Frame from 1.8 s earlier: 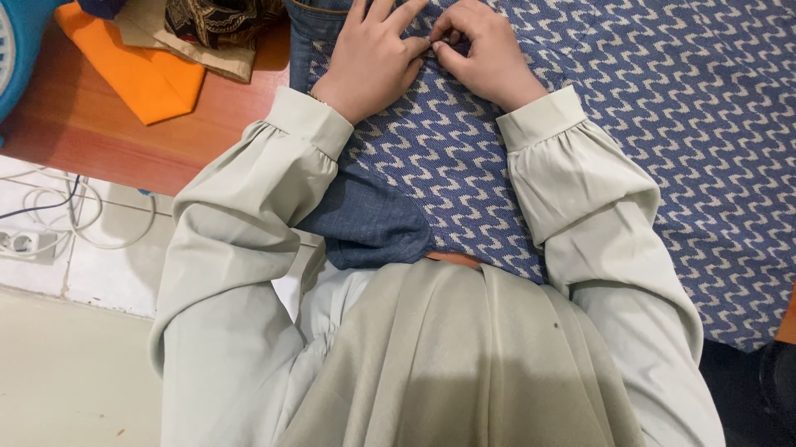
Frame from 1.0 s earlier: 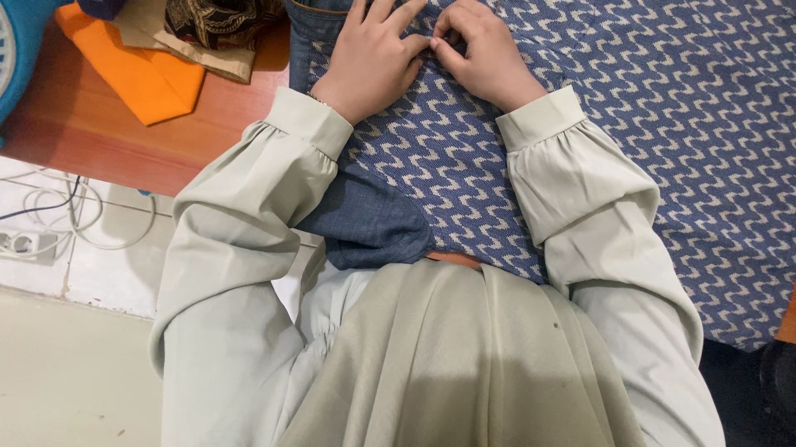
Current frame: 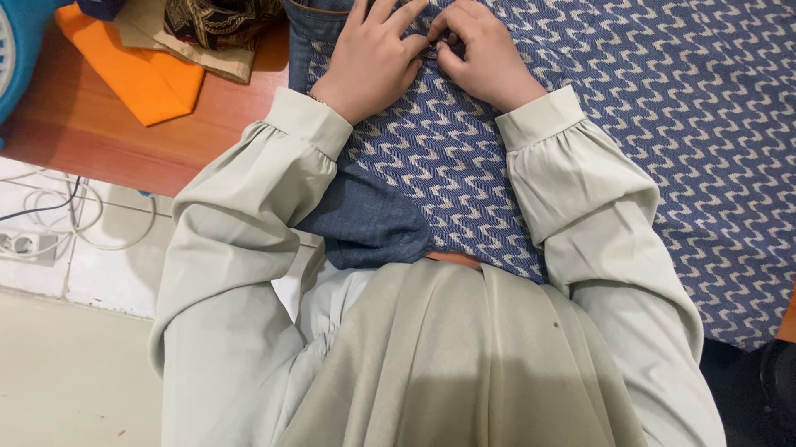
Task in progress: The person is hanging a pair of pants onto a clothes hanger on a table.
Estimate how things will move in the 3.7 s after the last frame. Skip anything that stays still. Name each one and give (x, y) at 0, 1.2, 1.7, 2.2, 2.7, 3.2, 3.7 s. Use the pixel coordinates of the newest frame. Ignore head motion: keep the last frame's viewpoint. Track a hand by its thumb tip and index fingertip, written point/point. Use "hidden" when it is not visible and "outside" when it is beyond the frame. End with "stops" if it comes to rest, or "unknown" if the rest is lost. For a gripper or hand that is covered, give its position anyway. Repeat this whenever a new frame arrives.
right hand: (441, 46)/(439, 34) (431, 48)/(442, 37) (436, 52)/(440, 44) (434, 48)/(438, 39) (434, 46)/(434, 37) (433, 42)/(438, 35) (442, 26)/(442, 25)

